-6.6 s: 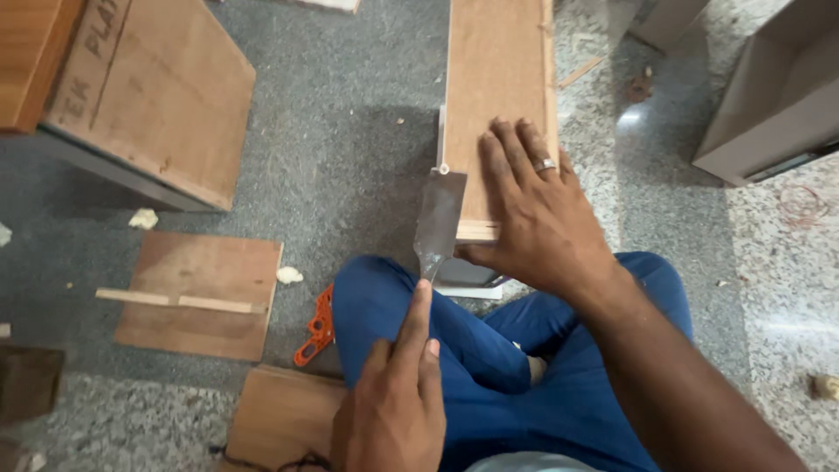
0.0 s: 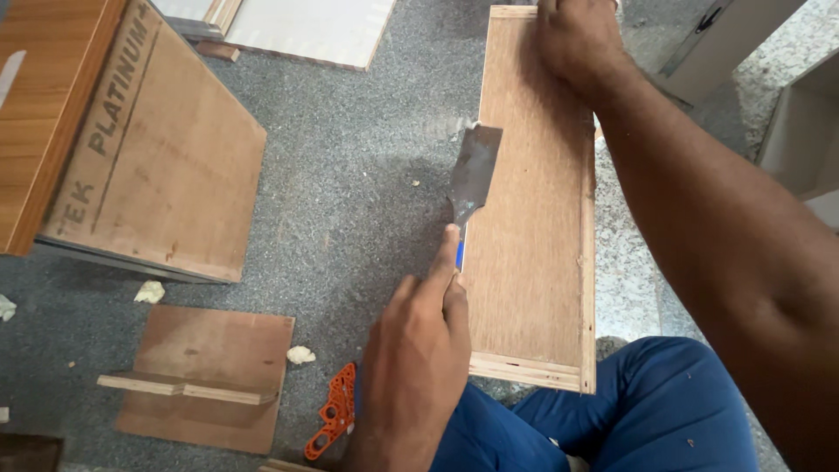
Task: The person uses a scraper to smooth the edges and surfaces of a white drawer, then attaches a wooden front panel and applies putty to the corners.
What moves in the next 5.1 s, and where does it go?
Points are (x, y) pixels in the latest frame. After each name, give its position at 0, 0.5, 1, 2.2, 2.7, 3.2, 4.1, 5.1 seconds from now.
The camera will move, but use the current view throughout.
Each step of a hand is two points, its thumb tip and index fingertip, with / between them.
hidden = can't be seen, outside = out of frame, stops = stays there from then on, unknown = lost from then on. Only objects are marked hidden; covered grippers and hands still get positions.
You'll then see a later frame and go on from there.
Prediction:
wide chisel with blue-banded wooden handle: (463, 216) (464, 193) (471, 147) (476, 83) (439, 49) (419, 175) (338, 289) (354, 392)
white drawer with wooden front panel: (531, 210) (532, 207) (534, 206) (530, 209) (534, 202) (542, 219) (519, 236) (485, 292)
curly white edge shaving: (461, 131) (461, 131) (461, 131) (461, 131) outside outside (458, 73) (450, 108)
left hand: (460, 288)/(444, 226) (461, 258)/(444, 206) (469, 204)/(452, 161) (474, 129)/(458, 95) (445, 101)/(425, 65) (434, 248)/(403, 191) (381, 359)/(364, 334) (391, 459)/(369, 429)
right hand: outside outside/(556, 0) outside outside/(557, 11) outside (498, 3)/(514, 12) (475, 112)/(492, 65) (434, 421)/(456, 383)

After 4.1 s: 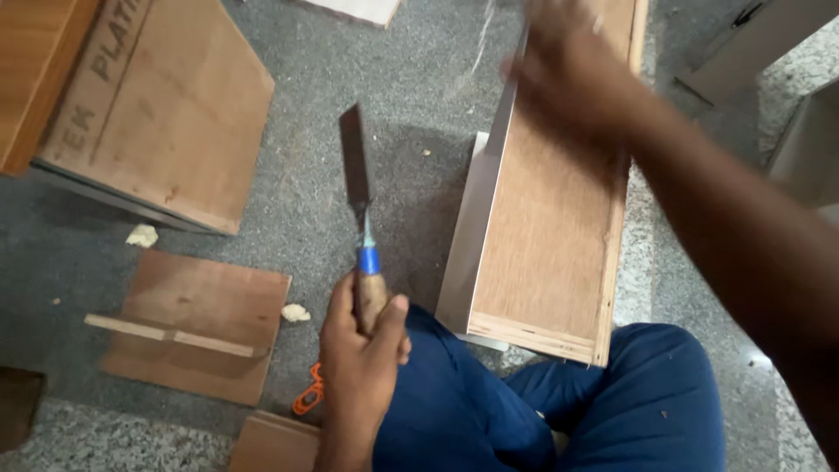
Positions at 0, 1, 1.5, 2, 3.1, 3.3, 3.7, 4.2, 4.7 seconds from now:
wide chisel with blue-banded wooden handle: (364, 229) (367, 335) (414, 332) (411, 333) (485, 212) (482, 229) (494, 248) (506, 430) outside
white drawer with wooden front panel: (540, 197) (523, 232) (558, 231) (562, 239) (601, 171) (609, 185) (624, 195) (625, 220) (581, 226)
curly white edge shaving: (482, 39) (463, 77) stops
left hand: (404, 299)/(385, 277) (402, 399)/(379, 372) (453, 367)/(446, 358) (449, 374)/(439, 364) (537, 272)/(489, 253) (521, 277)/(479, 256) (524, 293)/(488, 276) outside/(483, 434) outside
right hand: (516, 64)/(533, 22) (457, 356)/(481, 322) (572, 369)/(598, 343) (598, 335)/(603, 306) (678, 185)/(646, 186) (657, 227)/(624, 215) (659, 261)/(631, 235) (605, 365)/(632, 281) (542, 329)/(539, 310)

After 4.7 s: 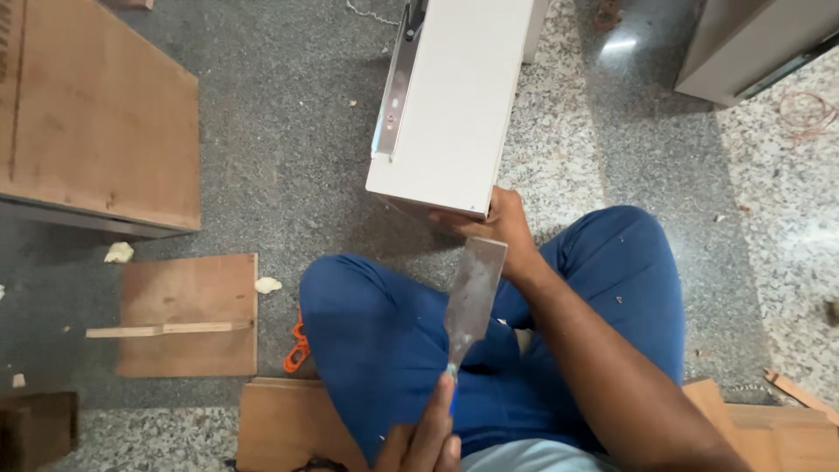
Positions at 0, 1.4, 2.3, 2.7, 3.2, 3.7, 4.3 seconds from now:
wide chisel with blue-banded wooden handle: (456, 354) (451, 334) (428, 247) (446, 215) (486, 31) outside outside
white drawer with wooden front panel: (452, 105) (438, 110) (454, 84) (447, 73) (447, 54) (460, 10) (465, 24)
left hand: (440, 419)/(435, 385) (455, 419)/(444, 365) (418, 335)/(408, 271) (440, 307)/(430, 243) (487, 101)/(470, 50) outside outside
right hand: (446, 216)/(439, 199) (436, 224)/(427, 214) (434, 232)/(435, 221) (429, 221)/(437, 217) (432, 218)/(433, 209) (424, 215)/(430, 187) (426, 210)/(427, 180)

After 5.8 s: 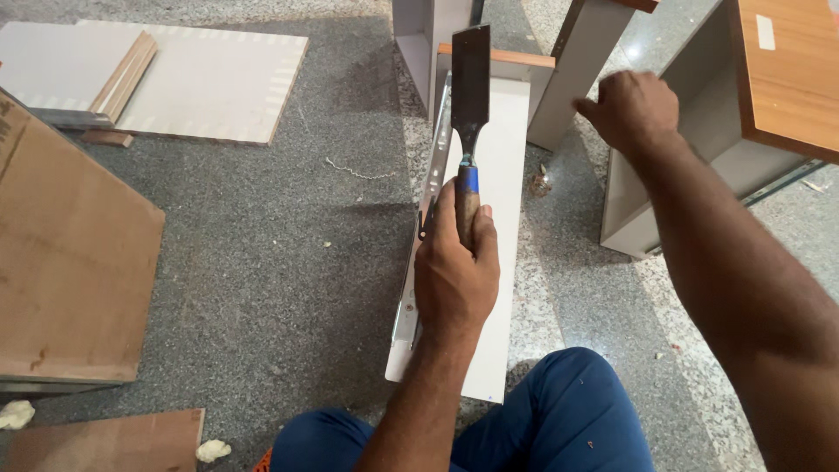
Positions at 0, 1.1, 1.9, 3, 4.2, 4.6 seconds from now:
wide chisel with blue-banded wooden handle: (468, 155) (465, 140) (446, 152) (530, 204) (533, 268) (538, 268)
white drawer with wooden front panel: (472, 229) (472, 229) (472, 229) (456, 275) (486, 256) (482, 265)
left hand: (484, 213)/(453, 180) (483, 205)/(445, 170) (458, 206)/(429, 166) (490, 312)/(490, 280) (535, 412)/(540, 332) (528, 413)/(536, 335)
right hand: (576, 106)/(599, 112) (542, 68)/(512, 55) (580, 224)/(599, 232) (542, 118)/(538, 136) (530, 197)/(540, 164) (532, 195)/(535, 189)

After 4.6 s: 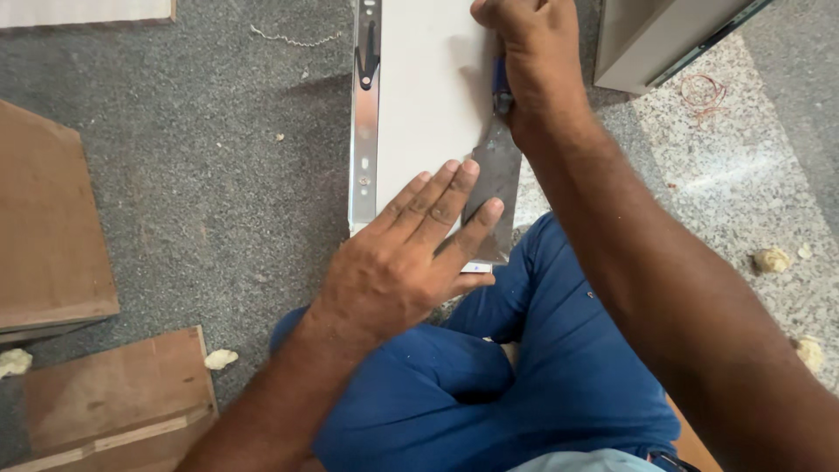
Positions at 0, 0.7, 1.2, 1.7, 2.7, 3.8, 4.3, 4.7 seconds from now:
wide chisel with blue-banded wooden handle: (501, 118) (495, 138) (678, 170) (719, 262) (686, 285) (467, 236) (503, 206) (522, 201)
white drawer with wooden front panel: (433, 125) (422, 134) (408, 134) (410, 108) (431, 75) (310, 136) (337, 128) (361, 147)
left hand: (493, 285)/(497, 199) (458, 248)/(476, 214) (460, 282)/(470, 242) (448, 289)/(461, 255) (490, 132)/(492, 44) (188, 184)/(153, 124) (218, 179)/(178, 133) (270, 215)/(242, 184)
right hand: (485, 11)/(490, 3) (483, 15)/(500, 43) (707, 86)/(733, 25) (778, 184)/(806, 160) (644, 224)/(657, 188) (434, 195)/(435, 191) (473, 158)/(478, 165) (501, 159)/(507, 166)

